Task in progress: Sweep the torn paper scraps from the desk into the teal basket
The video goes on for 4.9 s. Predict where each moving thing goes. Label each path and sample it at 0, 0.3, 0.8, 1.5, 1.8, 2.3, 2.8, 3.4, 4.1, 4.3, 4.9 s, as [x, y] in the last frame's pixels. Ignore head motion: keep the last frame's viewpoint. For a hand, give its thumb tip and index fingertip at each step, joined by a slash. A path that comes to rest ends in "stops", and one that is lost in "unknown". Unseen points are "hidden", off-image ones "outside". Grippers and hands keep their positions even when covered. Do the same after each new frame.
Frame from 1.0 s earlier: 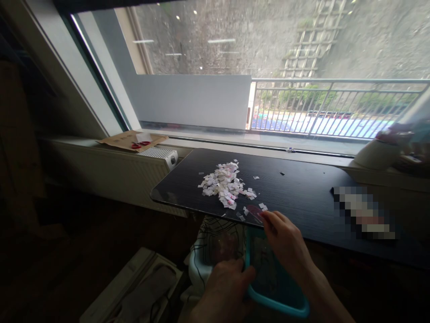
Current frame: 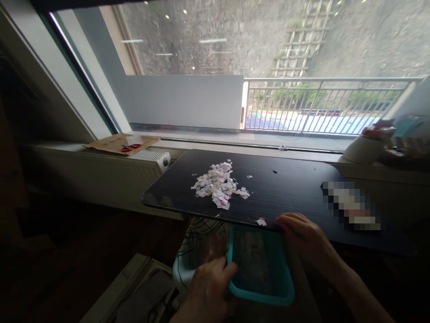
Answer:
teal plastic basket: [259, 264] [261, 265] [260, 266] [262, 266] [262, 266] [261, 265] [263, 267] [262, 267] [265, 271] [266, 269] [262, 267]
translucent pink scraper: [271, 223] [272, 226] [250, 194] [263, 205] [266, 207] [254, 206] [253, 201] [264, 209] [251, 221] [251, 206] [271, 221]
left hand: [233, 294]/[235, 282] [235, 295]/[236, 284] [233, 298]/[235, 284] [234, 299]/[237, 283] [234, 302]/[238, 284] [236, 302]/[238, 284] [236, 300]/[239, 284] [237, 300]/[239, 284] [242, 303]/[244, 285] [241, 303]/[244, 284] [236, 298]/[238, 284]
right hand: [282, 224]/[274, 221] [286, 235]/[277, 232] [262, 199]/[255, 198] [275, 209]/[267, 207] [275, 211]/[267, 209] [266, 211]/[258, 210] [264, 206]/[259, 206] [273, 213]/[268, 214] [261, 227]/[254, 227] [259, 213]/[252, 212] [286, 227]/[276, 226]

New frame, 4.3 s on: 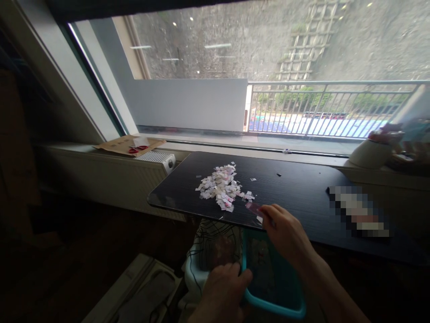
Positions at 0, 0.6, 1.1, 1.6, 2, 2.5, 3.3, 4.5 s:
teal plastic basket: [270, 274] [267, 271] [266, 269] [280, 282] [300, 296] [299, 291] [258, 272] [267, 279]
translucent pink scraper: [255, 209] [276, 225] [284, 226] [279, 228] [271, 230] [267, 236] [254, 196] [263, 205]
left hand: [245, 307]/[248, 288] [240, 302]/[242, 287] [242, 296]/[242, 286] [253, 312]/[255, 293] outside/[278, 306] outside/[270, 298] [225, 303]/[226, 293] [234, 295]/[238, 295]
right hand: [264, 217]/[256, 215] [291, 231]/[281, 229] [302, 236]/[292, 234] [288, 237]/[281, 233] [282, 239]/[274, 237] [283, 235]/[273, 235] [264, 200]/[258, 199] [276, 206]/[269, 206]

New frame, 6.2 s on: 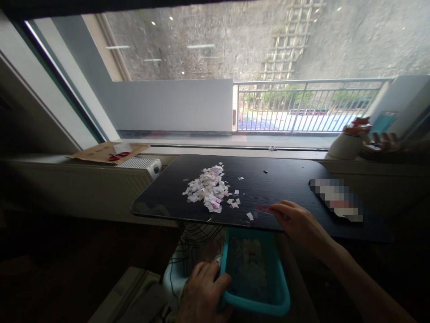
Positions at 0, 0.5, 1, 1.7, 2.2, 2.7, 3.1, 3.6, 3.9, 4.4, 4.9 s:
teal plastic basket: [254, 271] [255, 268] [245, 264] [249, 265] [250, 267] [249, 265] [249, 266] [249, 267] [251, 267] [252, 264] [258, 268]
translucent pink scraper: [263, 208] [266, 222] [245, 205] [245, 199] [248, 207] [254, 201] [269, 212] [238, 217] [234, 221] [256, 210] [265, 223]
left hand: [223, 299]/[228, 288] [226, 296]/[229, 287] [217, 291]/[219, 283] [217, 295]/[223, 285] [219, 295]/[224, 286] [219, 294]/[224, 285] [220, 294]/[226, 285] [219, 297]/[225, 286] [221, 298]/[227, 286] [223, 294]/[228, 285] [228, 296]/[233, 288]
right hand: [275, 213]/[267, 211] [281, 229]/[272, 229] [256, 208]/[249, 207] [256, 203]/[250, 202] [260, 210]/[254, 211] [265, 203]/[259, 205] [276, 221]/[269, 218] [250, 227]/[242, 223] [246, 230]/[239, 227] [265, 214]/[258, 213] [278, 223]/[268, 223]

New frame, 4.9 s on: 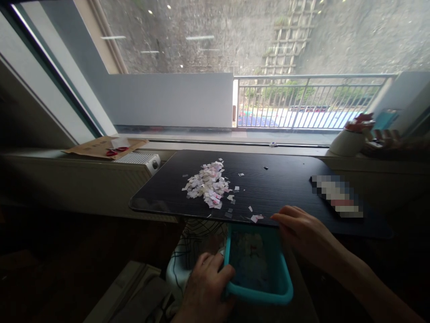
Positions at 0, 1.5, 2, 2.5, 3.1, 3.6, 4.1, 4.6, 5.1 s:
teal plastic basket: [257, 264] [247, 261] [274, 269] [275, 272] [265, 268] stops
translucent pink scraper: [265, 220] [240, 204] [237, 211] [237, 214] [246, 200] [246, 200] [255, 203] [248, 197] [254, 202]
left hand: [227, 291]/[233, 283] [218, 291]/[219, 282] [260, 306]/[249, 286] [258, 310]/[249, 286] [238, 303]/[233, 286] [230, 304]/[230, 291] stops
right hand: [279, 220]/[268, 219] [250, 208]/[241, 206] [249, 211]/[240, 209] [250, 223]/[240, 220] [254, 204]/[248, 205] [256, 204]/[251, 206] [263, 207]/[260, 209] [258, 201]/[256, 205] [264, 203]/[262, 208]

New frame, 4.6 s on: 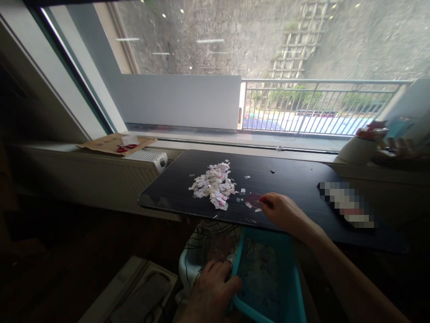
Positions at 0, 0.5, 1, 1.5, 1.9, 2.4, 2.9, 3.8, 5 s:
translucent pink scraper: [255, 200] [261, 205] [249, 193] [253, 201] [251, 201] [246, 191] [248, 191] [252, 207] [242, 208]
left hand: [232, 304]/[235, 294] [234, 305]/[236, 294] [239, 303]/[236, 294] [241, 304]/[236, 293] [241, 304]/[237, 294] [241, 300]/[237, 292] [242, 299]/[237, 291] [246, 309]/[238, 291] [250, 301]/[246, 286]
right hand: [265, 205]/[262, 209] [272, 208]/[269, 212] [257, 199]/[253, 201] [262, 203]/[258, 207] [261, 204]/[258, 209] [257, 195]/[253, 199] [256, 198]/[252, 201] [263, 210]/[257, 210] [253, 211]/[245, 209]

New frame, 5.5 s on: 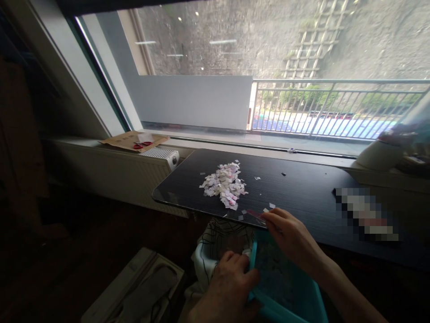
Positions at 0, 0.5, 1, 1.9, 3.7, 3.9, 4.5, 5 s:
teal plastic basket: [285, 280] [282, 281] [277, 277] [272, 279] hidden [274, 274] [272, 279] [268, 278]
translucent pink scraper: [256, 216] [246, 224] [278, 212] [276, 246] [262, 199] [261, 208] [272, 215] [272, 213]
left hand: [259, 307]/[256, 289] [258, 306]/[253, 289] [246, 298]/[247, 288] [238, 297]/[240, 289] unknown
right hand: [267, 222]/[258, 221] [261, 229]/[251, 227] [294, 217]/[283, 214] [293, 249]/[280, 246] [270, 211]/[262, 204] [273, 216]/[264, 210] [282, 220]/[274, 214] [287, 220]/[278, 214]

